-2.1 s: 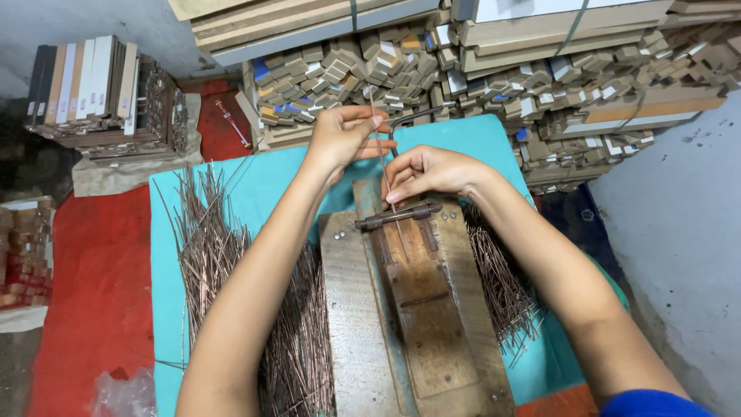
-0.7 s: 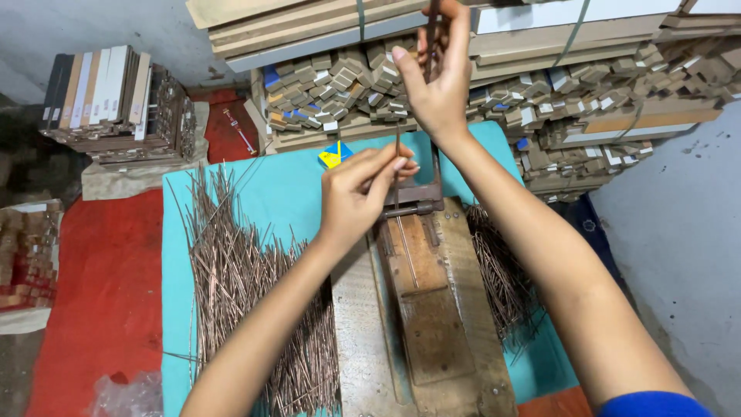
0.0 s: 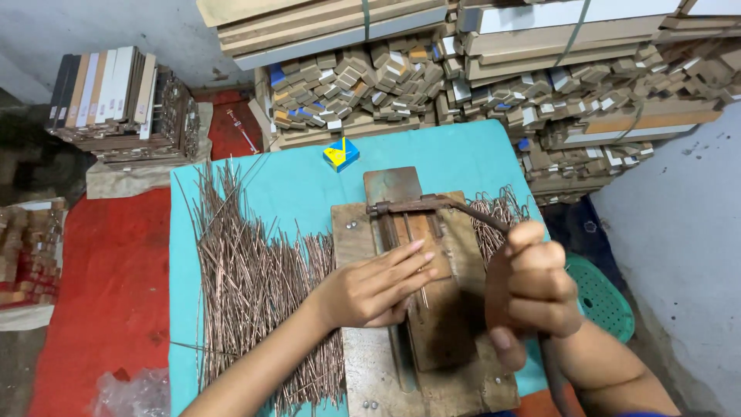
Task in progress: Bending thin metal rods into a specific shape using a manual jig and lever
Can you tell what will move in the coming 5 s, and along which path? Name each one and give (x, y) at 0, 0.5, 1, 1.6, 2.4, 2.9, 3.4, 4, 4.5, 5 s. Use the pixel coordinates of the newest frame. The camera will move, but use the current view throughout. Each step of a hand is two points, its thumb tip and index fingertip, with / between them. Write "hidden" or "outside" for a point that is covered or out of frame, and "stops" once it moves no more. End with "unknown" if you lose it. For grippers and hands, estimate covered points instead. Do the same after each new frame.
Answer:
bent metal jig lever: (527, 272) (521, 285) (440, 55) (396, 120) (395, 137) stops
thin copper rod: (411, 241) (406, 241) (405, 239) (407, 232) (401, 215) (521, 193) hidden hidden hidden hidden
left hand: (408, 302)/(429, 274) (406, 320)/(425, 280) (406, 307)/(425, 280) (405, 295)/(422, 275) (381, 287)/(415, 266) (288, 323)/(292, 291) (335, 367)/(319, 334) (318, 349)/(317, 347) (288, 327)/(288, 328) (265, 324)/(272, 322)
right hand: (506, 335)/(507, 308) (503, 353)/(486, 323) (446, 48)/(443, 36) (382, 128)/(387, 136) (396, 180)/(388, 175) (524, 163)/(514, 163) (527, 195)/(519, 192) (507, 230)/(498, 228) (507, 232)/(499, 232) (480, 236)/(472, 230)

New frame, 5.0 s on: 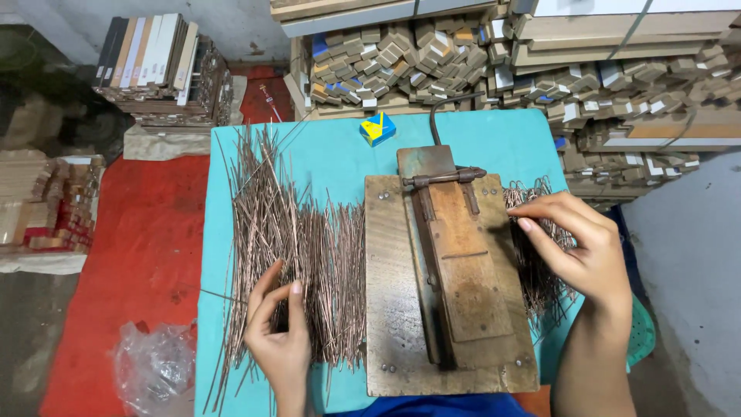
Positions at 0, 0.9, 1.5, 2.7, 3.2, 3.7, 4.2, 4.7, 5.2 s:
bent metal jig lever: (433, 123) (433, 123) (433, 123) (433, 123) (433, 123) (433, 123) (433, 123) (437, 118) (458, 41)
thin copper rod: (294, 255) (338, 212) (356, 207) (482, 77) (445, 155) (451, 166) (446, 164) (462, 225) (462, 225)
left hand: (296, 285)/(302, 285) (333, 298)/(338, 291) (343, 304)/(346, 302) (480, 337)/(464, 276) (485, 330)/(465, 249) (473, 312)/(471, 245) (478, 308)/(469, 241) (496, 325)/(466, 246) (490, 329)/(467, 244)
right hand: (523, 221)/(515, 214) (338, 226)/(325, 225) (355, 211)/(354, 217) (471, 64)/(477, 72) (437, 134)/(436, 139) (442, 156)/(438, 159) (446, 140)/(442, 147) (429, 118)/(437, 128) (443, 46)/(450, 48)

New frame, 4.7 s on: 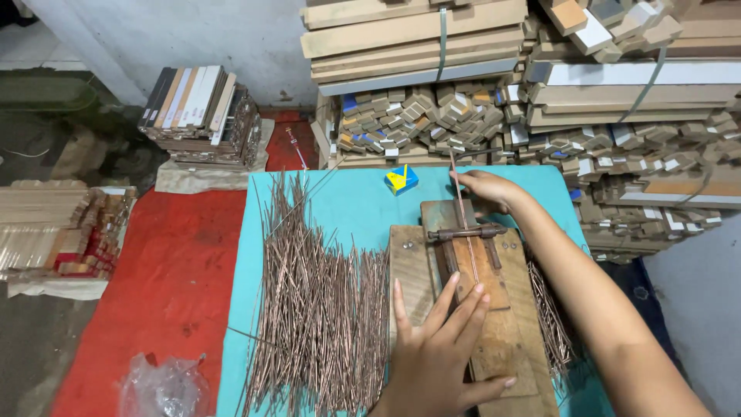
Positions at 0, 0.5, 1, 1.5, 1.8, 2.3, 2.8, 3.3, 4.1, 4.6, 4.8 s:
bent metal jig lever: (455, 171) (476, 106) (554, 112) (617, 321) (607, 349) (615, 297) (550, 98) (469, 110) (455, 172) stops
thin copper rod: (464, 220) (464, 220) (464, 220) (464, 220) (464, 220) (464, 220) (464, 220) (464, 220) (509, 270) (499, 239) (502, 206)
left hand: (518, 382)/(486, 300) (511, 386)/(487, 298) (506, 376)/(487, 292) (500, 369)/(487, 295) (502, 370)/(490, 297) (502, 370)/(490, 293) (499, 370)/(494, 296) (497, 370)/(489, 296) stops
right hand: (449, 172)/(455, 179) (462, 110)/(469, 111) (547, 123)/(585, 91) (586, 356)/(603, 347) (570, 384)/(576, 370) (595, 315)/(597, 315) (533, 97)/(546, 95) (465, 133)/(479, 117) (466, 258)/(492, 273) (473, 224)/(495, 244) (477, 194)/(487, 214)

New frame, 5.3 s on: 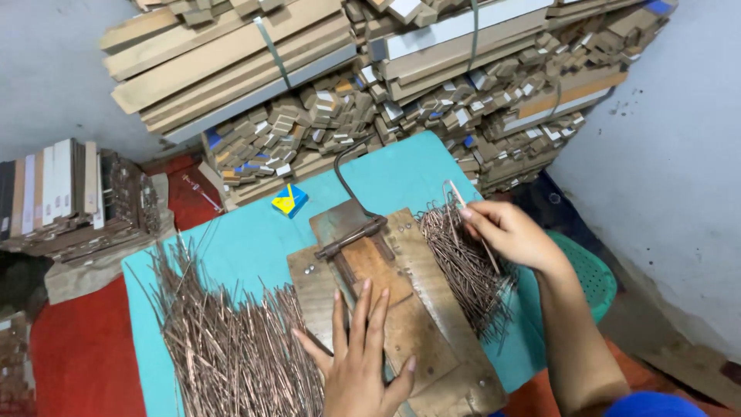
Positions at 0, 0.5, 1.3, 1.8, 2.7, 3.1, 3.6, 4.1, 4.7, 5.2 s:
thin copper rod: (474, 225) (478, 247) hidden hidden hidden hidden hidden hidden hidden hidden
thin copper rod: hidden hidden hidden hidden hidden hidden hidden (266, 306) (249, 295) (227, 277)
left hand: (417, 355)/(384, 291) (334, 343)/(299, 300) (294, 379)/(283, 341) (291, 385)/(285, 345) (306, 351)/(289, 329) (304, 346)/(293, 341) (302, 347)/(298, 341) (302, 343)/(295, 339) (269, 328)/(266, 319) (242, 306)/(243, 298)
right hand: (463, 213)/(476, 236) (462, 243)/(471, 242) (280, 306)/(273, 312) (277, 287)/(276, 288) (286, 289)/(279, 279) (273, 292)/(274, 283) (271, 291)/(272, 281) (268, 304)/(272, 287) (239, 290)/(239, 283) (219, 284)/(215, 264)

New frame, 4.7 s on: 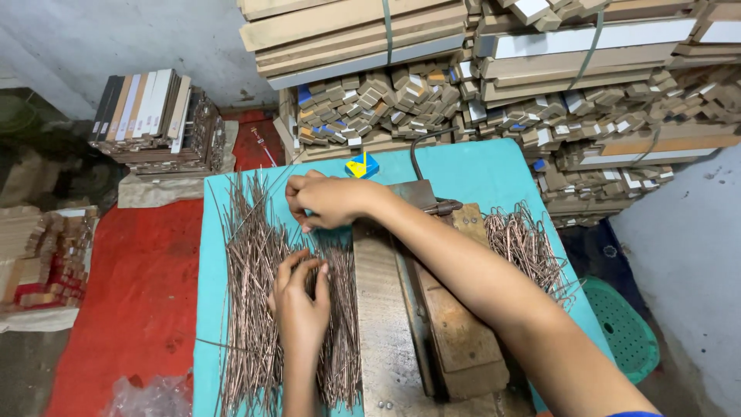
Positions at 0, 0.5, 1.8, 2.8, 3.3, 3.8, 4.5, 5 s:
thin copper rod: (313, 237) (325, 216) hidden (554, 106) (465, 97) (443, 147) (456, 177) (424, 233)
left hand: (323, 272)/(322, 264) (318, 239)/(319, 232) (456, 205)/(462, 195) (435, 210)/(435, 196) (438, 263)/(440, 237) (478, 364)/(498, 334) (442, 318)/(446, 261) (448, 318)/(446, 262)
right hand: (305, 230)/(306, 224) (322, 205)/(319, 188) (476, 178)/(474, 172) (446, 154)/(451, 153) (432, 109)/(434, 102) (409, 149)/(413, 149) (417, 192)/(418, 192) (426, 167)/(444, 186)

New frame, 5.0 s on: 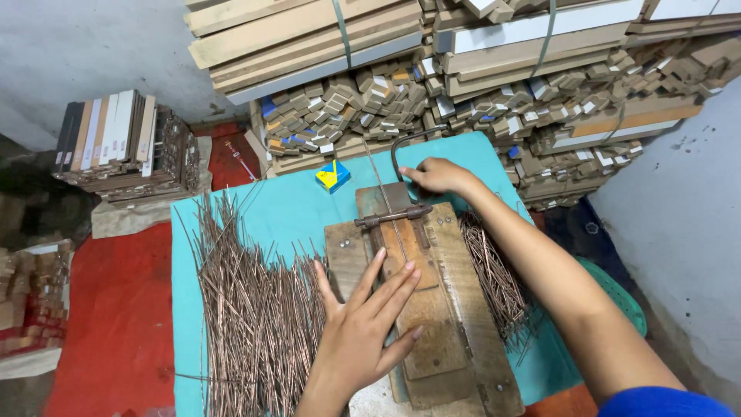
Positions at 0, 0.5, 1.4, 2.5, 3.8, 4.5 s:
bent metal jig lever: (395, 156) (387, 112) (455, 127) (483, 240) (384, 152) (386, 153)
thin copper rod: (387, 206) (387, 206) (387, 206) (387, 206) (387, 206) (401, 256)
left hand: (425, 329)/(418, 271) (420, 329)/(417, 272) (413, 324)/(410, 268) (411, 322)/(409, 272) (407, 321)/(407, 268) (404, 324)/(399, 279)
right hand: (397, 170)/(418, 186) (377, 130)/(386, 135) (426, 153)/(461, 126) (453, 269)/(474, 261) (389, 171)/(383, 170) (385, 232)/(412, 242)

